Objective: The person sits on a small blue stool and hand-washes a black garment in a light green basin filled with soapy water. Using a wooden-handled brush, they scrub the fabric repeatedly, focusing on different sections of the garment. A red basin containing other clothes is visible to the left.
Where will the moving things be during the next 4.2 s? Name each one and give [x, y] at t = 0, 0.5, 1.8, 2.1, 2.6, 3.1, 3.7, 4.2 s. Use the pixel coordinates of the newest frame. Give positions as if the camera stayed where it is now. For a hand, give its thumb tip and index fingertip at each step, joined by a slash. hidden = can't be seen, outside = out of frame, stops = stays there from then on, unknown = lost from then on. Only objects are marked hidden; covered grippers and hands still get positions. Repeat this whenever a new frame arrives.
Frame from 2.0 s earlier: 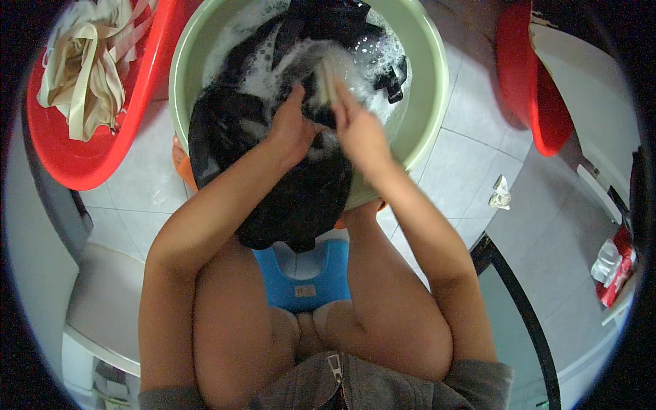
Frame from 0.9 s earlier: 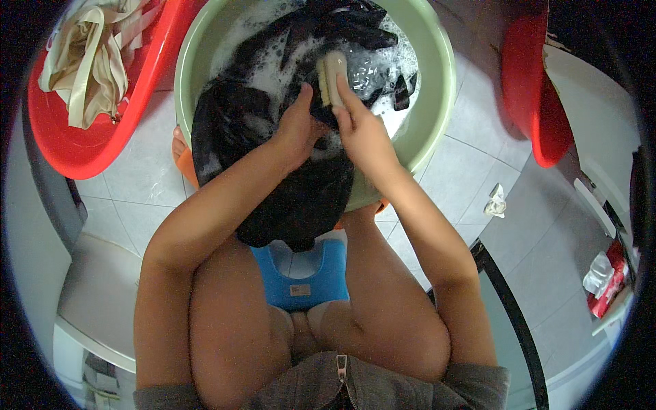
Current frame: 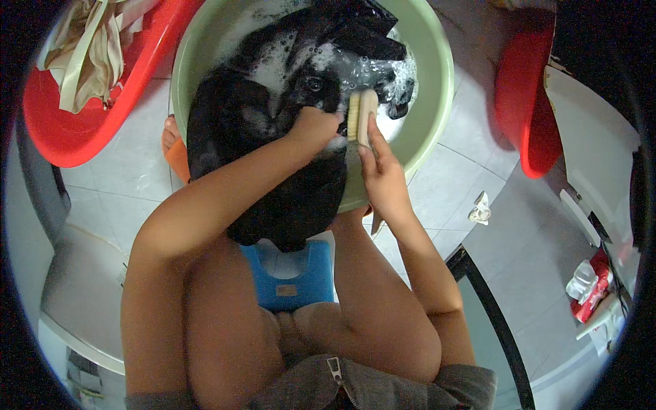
cream long-handled scrub brush: [363, 122] [367, 97] [356, 36] [354, 76] [343, 50] [342, 102] [312, 115] [333, 126]
left hand: [343, 114]/[337, 126] [329, 119]/[328, 113] [335, 125]/[332, 125] [335, 124]/[330, 128] [333, 124]/[331, 127] [308, 90]/[319, 92] [294, 90]/[310, 90] [279, 87]/[307, 90]
right hand: [363, 148]/[373, 115] [369, 119]/[377, 92] [365, 64]/[360, 31] [364, 98]/[362, 67] [362, 74]/[348, 48] [355, 126]/[351, 100] [327, 141]/[322, 110] [350, 156]/[342, 124]

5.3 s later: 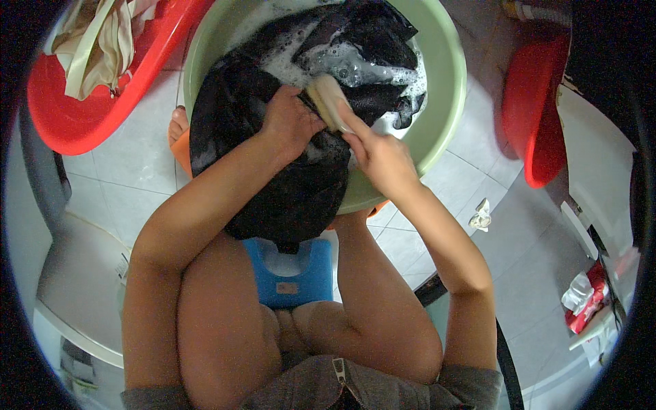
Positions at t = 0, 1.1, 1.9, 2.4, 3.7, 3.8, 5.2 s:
cream long-handled scrub brush: [331, 107] [317, 108] [352, 83] [352, 99] [348, 77] [363, 56] [406, 99]
left hand: [297, 84]/[319, 83] [302, 82]/[320, 82] [306, 81]/[320, 96] [301, 84]/[311, 94] [320, 96]/[322, 99] [326, 100]/[327, 103] [355, 60]/[350, 36]
right hand: [350, 140]/[344, 110] [333, 139]/[328, 104] [359, 106]/[359, 78] [361, 124]/[361, 94] [362, 107]/[353, 77] [375, 85]/[365, 56] [398, 125]/[409, 103]

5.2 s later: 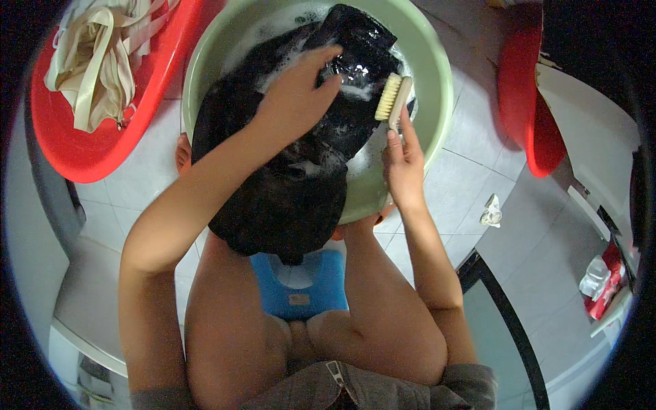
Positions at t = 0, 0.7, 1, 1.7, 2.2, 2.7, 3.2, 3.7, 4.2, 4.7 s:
cream long-handled scrub brush: [395, 106] [328, 67] [329, 65] [333, 43] [363, 61] [328, 90] [331, 82] [360, 66] [372, 62] [337, 136]
wet black garment: [292, 138] [292, 148] [295, 147] [295, 144] [295, 145] [292, 147] [297, 146] [303, 144] [308, 144] [302, 143]
left hand: [339, 76]/[331, 53] [312, 45]/[314, 57] [309, 48]/[313, 64] [311, 51]/[315, 63] [329, 55]/[323, 63] [315, 45]/[329, 63] [304, 47]/[319, 58] [311, 48]/[326, 60] [299, 38]/[312, 50] [311, 115]/[309, 110]
right hand: [390, 132]/[399, 109] [335, 91]/[338, 68] [335, 89]/[340, 59] [340, 65]/[346, 36] [362, 84]/[373, 58] [332, 115]/[338, 90] [333, 110]/[339, 83] [353, 85]/[362, 67] [369, 83]/[381, 61] [347, 167]/[345, 135]

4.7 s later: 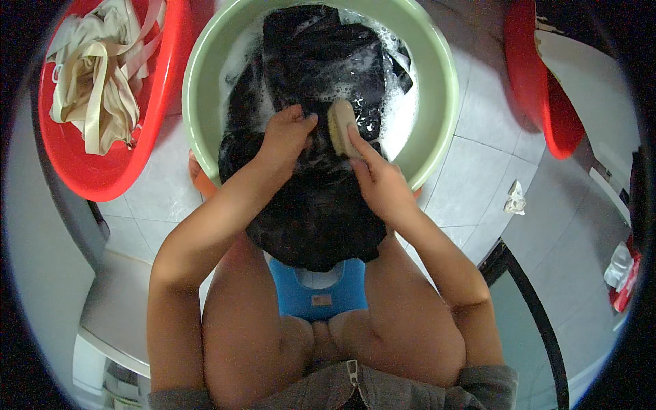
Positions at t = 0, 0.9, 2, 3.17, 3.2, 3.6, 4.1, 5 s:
cream long-handled scrub brush: [344, 134] [329, 114] [352, 60] [354, 84] [359, 66] [340, 106] [329, 80] [322, 46]
left hand: [316, 115]/[315, 111] [301, 96]/[301, 97] [315, 85]/[313, 89] [315, 79]/[333, 87] [316, 79]/[333, 87] [312, 82]/[328, 90] [314, 88]/[329, 92] [318, 85]/[317, 89]
right hand: [357, 165]/[353, 132] [342, 141]/[337, 110] [360, 85]/[362, 54] [362, 104]/[365, 76] [363, 91]/[367, 64] [346, 129]/[348, 100] [336, 99]/[337, 69] [327, 67]/[330, 40]

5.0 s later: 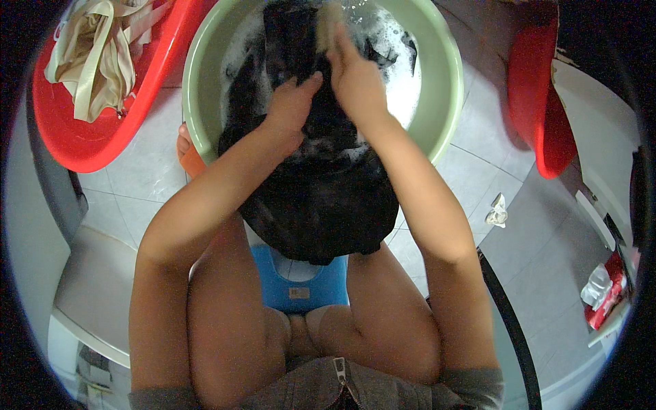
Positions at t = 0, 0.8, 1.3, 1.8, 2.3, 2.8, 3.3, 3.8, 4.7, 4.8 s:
cream long-handled scrub brush: [331, 36] [347, 40] [360, 47] [324, 49] [321, 72] [307, 38] [313, 41] [323, 47] [334, 56] [308, 75]
left hand: [322, 74]/[318, 79] [320, 82]/[317, 85] [318, 84]/[305, 84] [303, 24]/[292, 15] [301, 50]/[299, 49] [298, 58]/[300, 59] [299, 60]/[299, 56] [311, 69]/[302, 53] [314, 78]/[311, 55] [308, 79]/[303, 56]
right hand: [332, 57]/[340, 30] [344, 54]/[348, 38] [364, 60]/[367, 42] [330, 78]/[334, 45] [331, 99]/[328, 63] [319, 65]/[311, 30] [321, 66]/[312, 34] [330, 71]/[333, 38] [334, 73]/[342, 46] [312, 101]/[315, 67]

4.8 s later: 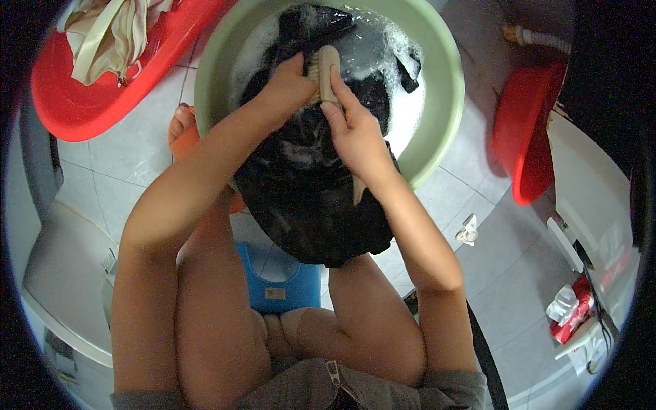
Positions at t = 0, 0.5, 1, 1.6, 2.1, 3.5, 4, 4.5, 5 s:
cream long-handled scrub brush: [326, 80] [365, 48] [330, 76] [338, 95] [335, 121] [370, 69] [346, 55] [336, 56] [330, 67]
wet black garment: [314, 141] [318, 140] [319, 140] [320, 138] [324, 140] [328, 140] [336, 142] [347, 135] [349, 134]
left hand: [321, 83]/[319, 60] [326, 83]/[326, 57] [324, 86]/[326, 69] [307, 49]/[315, 59] [304, 47]/[315, 58] [364, 31]/[363, 10] [326, 62]/[317, 51] [311, 70]/[303, 47] [316, 58]/[322, 52]
right hand: [325, 106]/[333, 74] [357, 58]/[373, 41] [333, 98]/[341, 66] [341, 121]/[349, 83] [342, 147]/[344, 109] [365, 86]/[378, 63] [341, 75]/[354, 48] [335, 76]/[344, 44] [330, 92]/[341, 61]

